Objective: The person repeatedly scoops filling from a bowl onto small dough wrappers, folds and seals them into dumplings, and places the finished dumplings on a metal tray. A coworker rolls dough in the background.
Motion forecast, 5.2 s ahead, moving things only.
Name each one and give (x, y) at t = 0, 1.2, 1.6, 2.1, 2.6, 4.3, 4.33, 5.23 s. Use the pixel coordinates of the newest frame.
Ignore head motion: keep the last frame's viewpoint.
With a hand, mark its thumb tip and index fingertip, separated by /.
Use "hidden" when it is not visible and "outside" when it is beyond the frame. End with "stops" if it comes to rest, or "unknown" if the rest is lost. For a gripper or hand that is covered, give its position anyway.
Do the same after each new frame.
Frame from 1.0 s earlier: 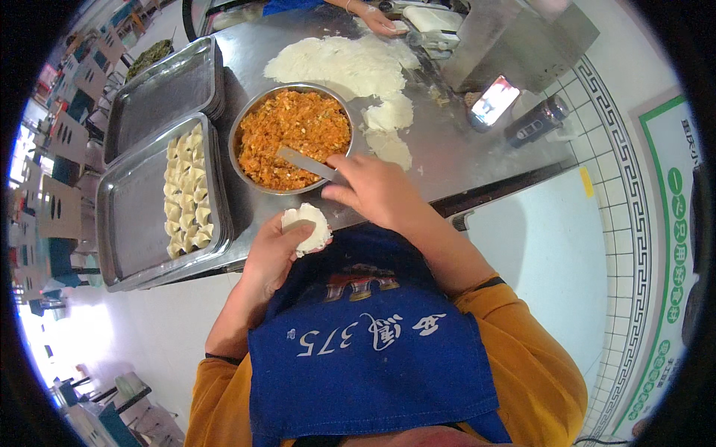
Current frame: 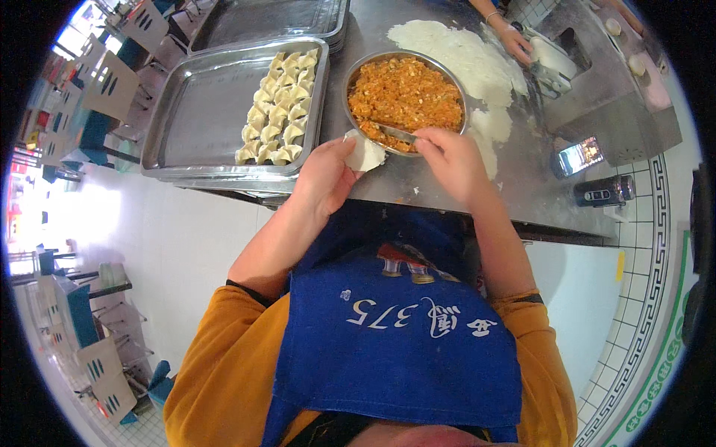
flat metal filling spatula: (398, 134) (390, 163) (414, 126) (404, 127) (414, 134) stops
round dumpling wrapper: (365, 152) (348, 153) (340, 132) (333, 141) (378, 168) (395, 179) (395, 181) (227, 131)
left hand: (348, 137)/(365, 134) (335, 143)/(352, 140) (322, 125)/(341, 117) (314, 133)/(332, 128) (367, 149)/(386, 152) (394, 147)/(423, 141) (397, 150)/(426, 142) (228, 136)/(228, 136)
right hand: (421, 144)/(417, 137) (421, 194)/(405, 168) (447, 159)/(433, 137) (416, 159)/(411, 139) (395, 188)/(391, 173) (402, 151)/(388, 147) (405, 153)/(389, 149) (486, 163)/(486, 149)

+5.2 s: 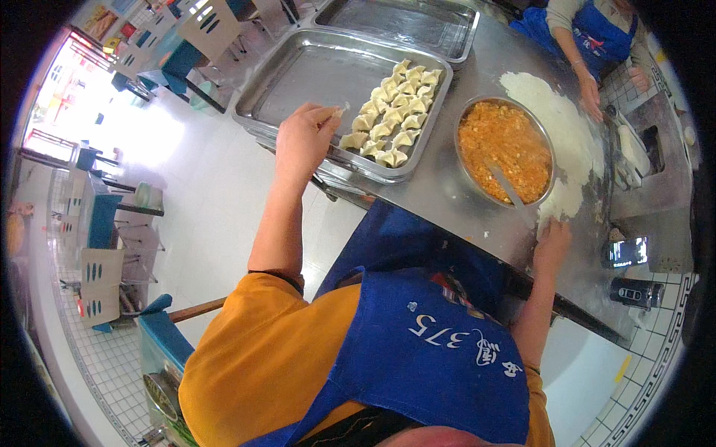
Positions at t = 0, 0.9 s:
left hand: (339, 117)/(336, 117) (477, 225)/(486, 207)

